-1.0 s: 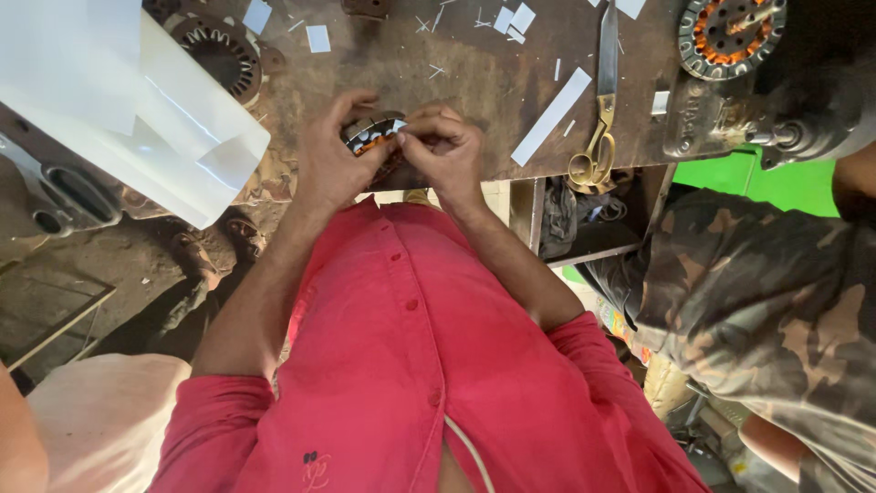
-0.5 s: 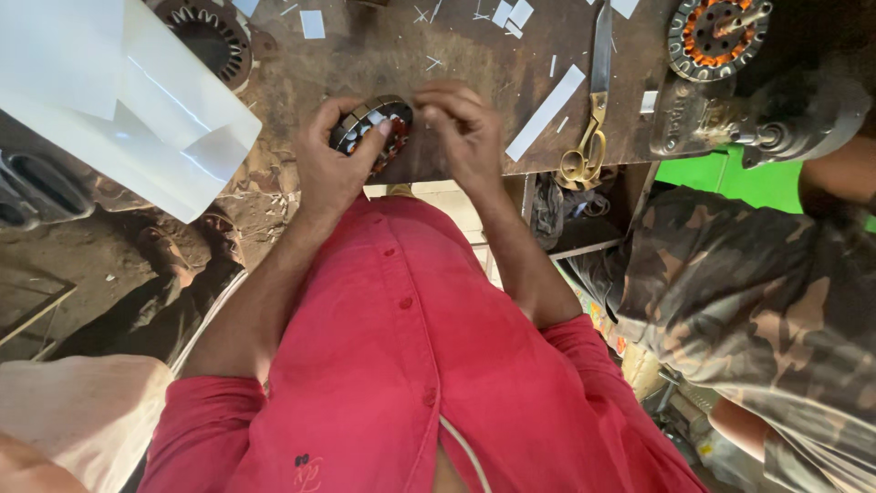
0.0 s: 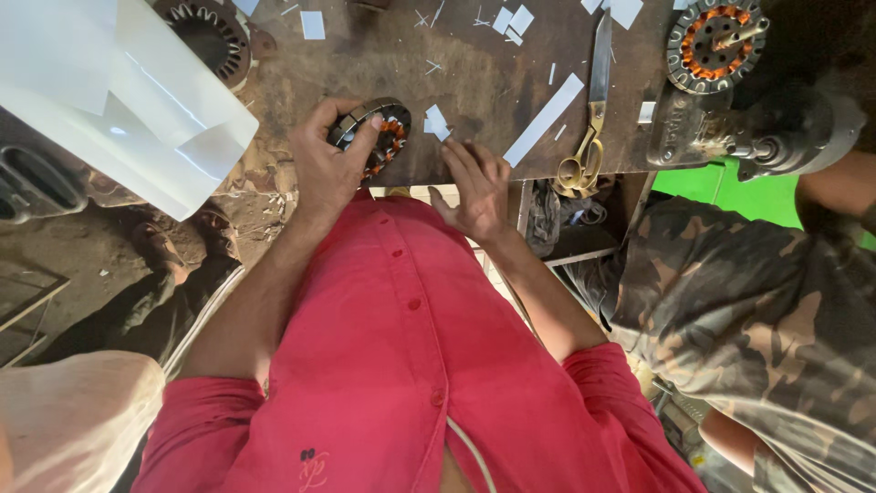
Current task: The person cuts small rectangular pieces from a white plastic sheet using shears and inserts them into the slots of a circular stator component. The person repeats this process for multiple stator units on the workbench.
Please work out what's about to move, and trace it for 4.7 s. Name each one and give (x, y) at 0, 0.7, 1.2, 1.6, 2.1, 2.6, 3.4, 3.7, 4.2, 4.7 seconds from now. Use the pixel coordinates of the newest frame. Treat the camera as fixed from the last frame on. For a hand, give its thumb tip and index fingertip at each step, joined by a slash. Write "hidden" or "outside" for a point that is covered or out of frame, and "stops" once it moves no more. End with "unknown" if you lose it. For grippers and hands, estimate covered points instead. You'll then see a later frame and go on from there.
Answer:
round stator with copper windings: (372, 136) (372, 135) (351, 141) (350, 145) (363, 144) (363, 145) (365, 149) (362, 146) (367, 137) (373, 144)
small white plastic piece: (441, 131) (423, 131) hidden hidden hidden hidden hidden hidden hidden hidden
small white plastic piece: hidden hidden hidden hidden (430, 178) (391, 132) hidden hidden hidden hidden
small white plastic piece: hidden hidden hidden (422, 139) (422, 139) (427, 151) (437, 170) (443, 162) (376, 132) hidden
left hand: (374, 118)/(363, 112) (381, 140)/(363, 95) (363, 140)/(349, 113) (359, 131)/(347, 120) (365, 126)/(356, 120) (380, 149)/(362, 115) (364, 135)/(353, 126) (364, 130)/(354, 124) (379, 141)/(364, 115) (379, 130)/(368, 119)
right hand: (436, 187)/(443, 153) (429, 151)/(431, 137) (368, 136)/(370, 135) (427, 162)/(427, 124) (443, 189)/(432, 184) (393, 148)/(395, 138) (439, 195)/(430, 176) (447, 168)/(445, 157) (383, 138)/(385, 135) (476, 118)/(463, 117)

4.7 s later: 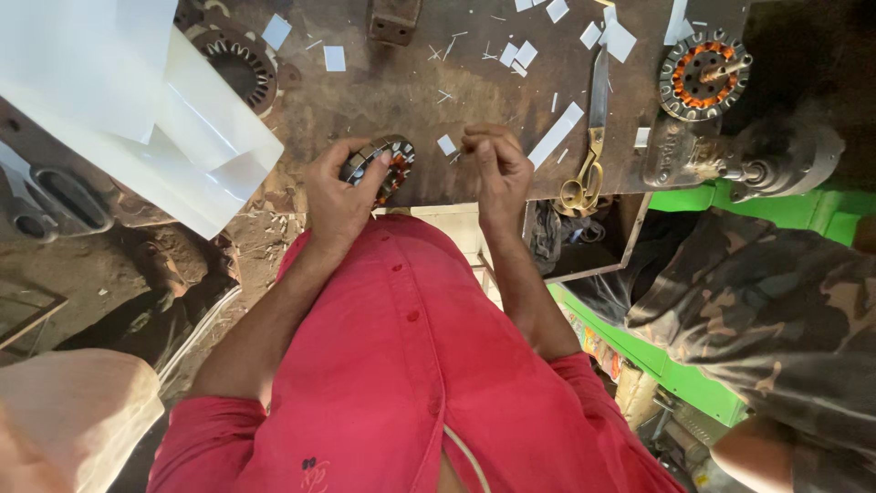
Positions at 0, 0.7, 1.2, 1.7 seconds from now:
round stator with copper windings: (379, 168) (389, 211) (735, 6) outside
left hand: (385, 156)/(374, 146) (375, 238)/(393, 209) (414, 217)/(417, 166) (328, 221)/(309, 188)
right hand: (476, 142)/(464, 142) (362, 185)/(354, 184) outside outside

